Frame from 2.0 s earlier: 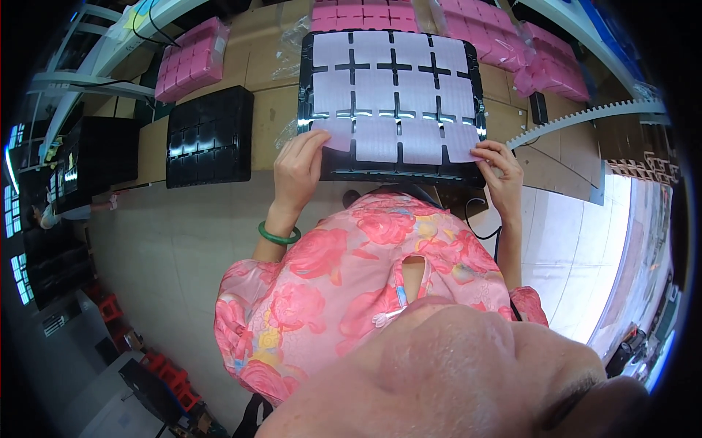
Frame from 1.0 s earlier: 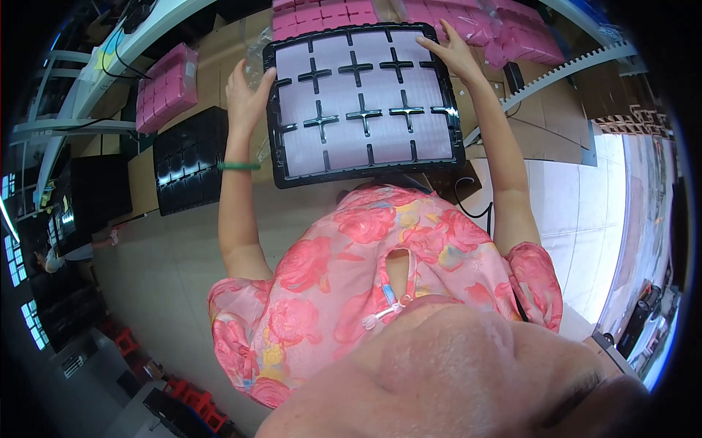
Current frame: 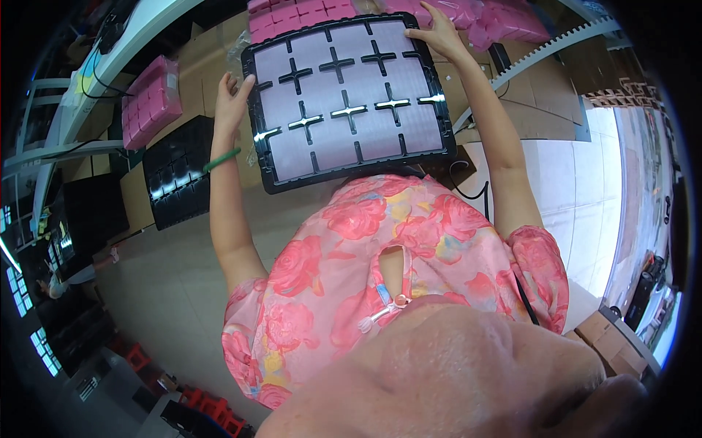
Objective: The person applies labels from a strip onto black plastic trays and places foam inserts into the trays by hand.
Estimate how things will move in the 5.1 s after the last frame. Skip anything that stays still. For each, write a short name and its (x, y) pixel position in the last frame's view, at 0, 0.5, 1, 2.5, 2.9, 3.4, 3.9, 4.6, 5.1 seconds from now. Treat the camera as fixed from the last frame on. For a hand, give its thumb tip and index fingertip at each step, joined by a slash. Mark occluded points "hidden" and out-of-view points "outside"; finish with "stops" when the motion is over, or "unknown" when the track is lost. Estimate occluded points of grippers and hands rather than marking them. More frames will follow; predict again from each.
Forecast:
black plastic tray: (346, 101) (345, 108) (347, 109) (89, 236) (182, 169) (181, 169) (181, 169) (179, 168) (185, 172)
pink slotted foam insert: (344, 99) (345, 105) (347, 106) (92, 231) hidden hidden hidden hidden hidden
long white label strip: (535, 57) (535, 57) (535, 57) (535, 57) (535, 57) (535, 57) (530, 46) (527, 73) (552, 151)
left hand: (253, 78)/(228, 75) (292, 156)/(240, 128) (289, 175)/(239, 127) (79, 263)/(62, 257) (214, 167)/(211, 160) (220, 171)/(216, 168) (220, 174)/(214, 167) (215, 173)/(210, 168) (215, 156)/(201, 156)
right hand: (411, 29)/(424, 5) (424, 135)/(445, 72) (435, 144)/(451, 76) (456, 105)/(482, 65) (484, 117)/(508, 85) (501, 67)/(511, 61) (488, 81)/(490, 73) (493, 109)/(490, 108) (502, 110)/(498, 104)

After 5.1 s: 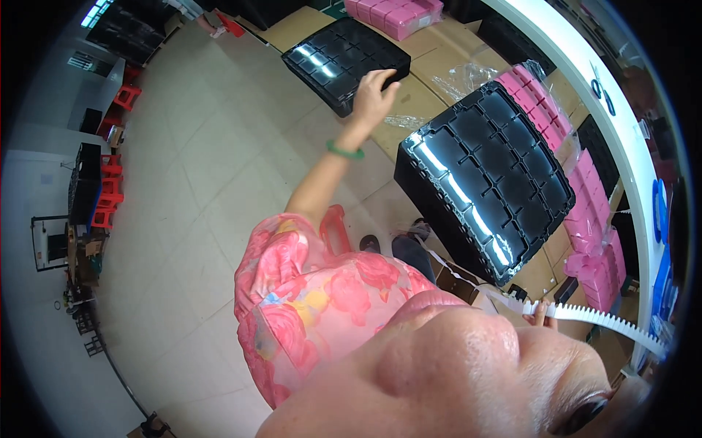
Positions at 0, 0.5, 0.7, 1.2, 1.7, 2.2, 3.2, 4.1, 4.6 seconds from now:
long white label strip: (592, 316) (527, 338) (510, 350) (511, 358) (514, 353) (524, 347) (557, 313) (564, 299) (568, 313)
small white label: hidden hidden hidden (440, 282) (505, 247) (514, 254) (505, 248) (501, 247) (499, 254)
left hand: (398, 86)/(393, 73) (460, 264)/(471, 257) (438, 271)/(443, 267) (431, 277)/(431, 278) (429, 289)/(429, 291) (431, 283)/(432, 285) (471, 282)/(485, 264) (487, 280)/(491, 255) (476, 283)/(480, 257)
right hand: (541, 305)/(541, 300) (500, 279)/(511, 252) (459, 283)/(466, 259) (446, 284)/(445, 277) (511, 250)/(512, 248) (519, 256)/(522, 252) (508, 252)/(512, 247) (508, 254)/(512, 251) (505, 260)/(508, 257)

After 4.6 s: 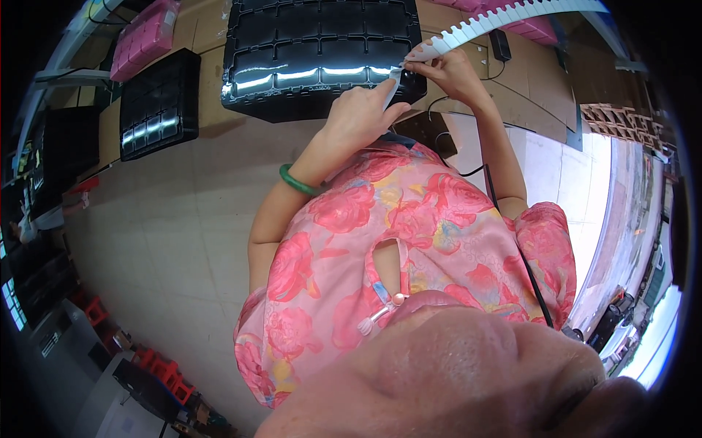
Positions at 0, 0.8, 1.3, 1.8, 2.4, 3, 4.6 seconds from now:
long white label strip: (483, 24) (459, 37) (445, 61) (457, 74) (463, 77) (459, 70) (465, 73)
small white label: hidden hidden (322, 138) (258, 66) (258, 69) (250, 68) hidden
left hand: (408, 107)/(388, 87) (333, 118)/(341, 116) (305, 147)/(316, 148) (319, 163)/(320, 162) (330, 163)/(329, 163) (325, 154)/(326, 156) (334, 155)/(335, 157)
right hand: (410, 66)/(411, 61) (354, 102)/(335, 94) (329, 127)/(324, 128) (259, 61)/(260, 53) (258, 66)/(260, 60) (251, 61)/(252, 55) (252, 68)/(252, 60)

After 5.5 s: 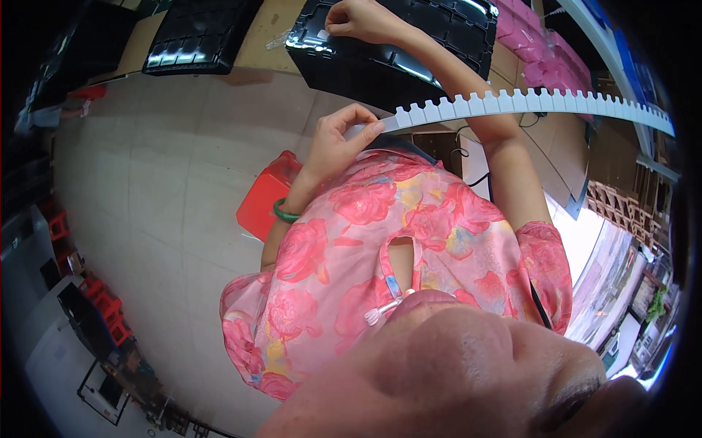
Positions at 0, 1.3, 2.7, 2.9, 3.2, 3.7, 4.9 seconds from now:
long white label strip: (523, 102) (521, 106) (513, 116) (520, 113) (531, 121) stops
small white label: hidden hidden (390, 134) (411, 113) (441, 65) (473, 12) hidden
left hand: (379, 130)/(374, 129) (381, 131)/(374, 131) (379, 137)/(379, 137) (374, 139)/(373, 138) (376, 141)/(375, 141) stops
right hand: (334, 29)/(335, 25) (330, 31)/(332, 27) (402, 130)/(393, 129) (420, 109)/(417, 109) (487, 20)/(484, 20) (479, 9)/(481, 9) (466, 8)/(466, 7)

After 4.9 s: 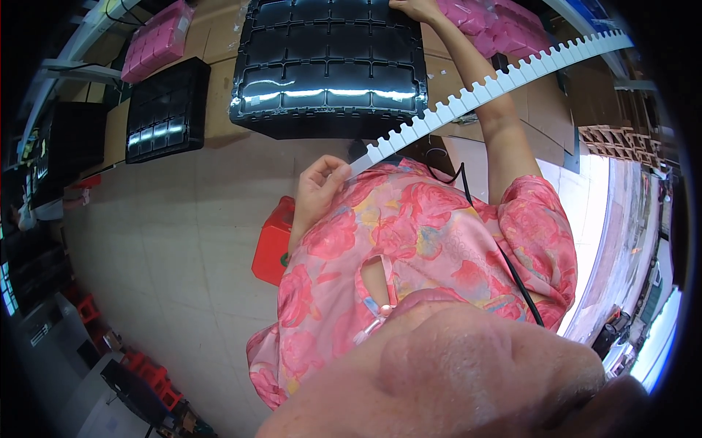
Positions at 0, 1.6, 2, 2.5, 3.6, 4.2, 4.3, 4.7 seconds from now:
long white label strip: (489, 90) (476, 89) (459, 89) (462, 88) (474, 86) (472, 78) stops
small white label: hidden hidden (359, 143) (326, 76) (276, 9) (276, 9) (276, 9) (276, 3)
left hand: (347, 170)/(348, 171) (337, 162)/(339, 166) (335, 158)/(338, 163) (320, 163)/(325, 167) (333, 161)/(336, 167) (335, 163)/(338, 169) stops
right hand: (393, 4)/(394, 3) (476, 142)/(473, 138) (379, 127)/(371, 131) (334, 66)/(333, 70) (281, 3)/(283, 1) (279, 5)/(282, 1) (274, 4)/(276, 0) (281, 3)/outside

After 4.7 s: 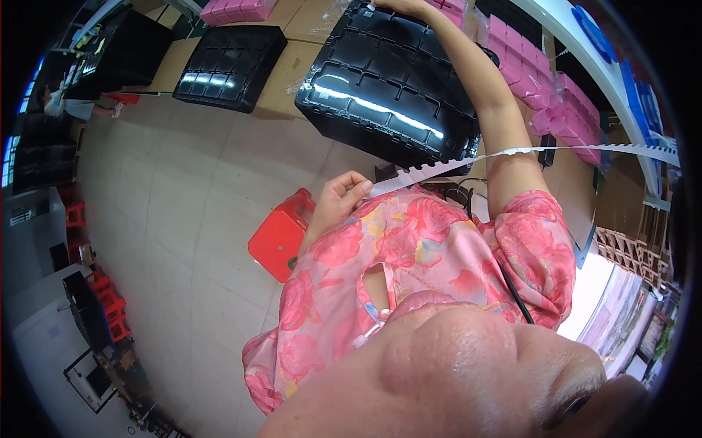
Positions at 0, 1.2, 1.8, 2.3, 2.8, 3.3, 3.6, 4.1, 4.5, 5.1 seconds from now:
long white label strip: (516, 151) (548, 165) (575, 155) hidden hidden hidden hidden hidden hidden hidden
pink slotted foam insert: (445, 9) (445, 9) (445, 9) (445, 9) (445, 9) (445, 9) (445, 9) outside outside outside
left hand: (369, 185)/(369, 191) (393, 187)/(399, 167) (350, 151)/(354, 147) (282, 116)/(284, 116) (395, 3)/(397, 4) (418, 40)/(412, 36) (406, 44)/(398, 37) (411, 42)/(406, 34) (421, 46)/(422, 30) (427, 9)/(425, 3)
right hand: (376, 9)/(383, 7) (525, 191)/(526, 193) (507, 40)/(504, 39) (457, 57)/(451, 41) (449, 54)/(445, 46) (440, 49)/(441, 41) (428, 49)/(429, 41) (436, 45)/(436, 43) (440, 35)/(438, 34) (460, 17)/(457, 11)

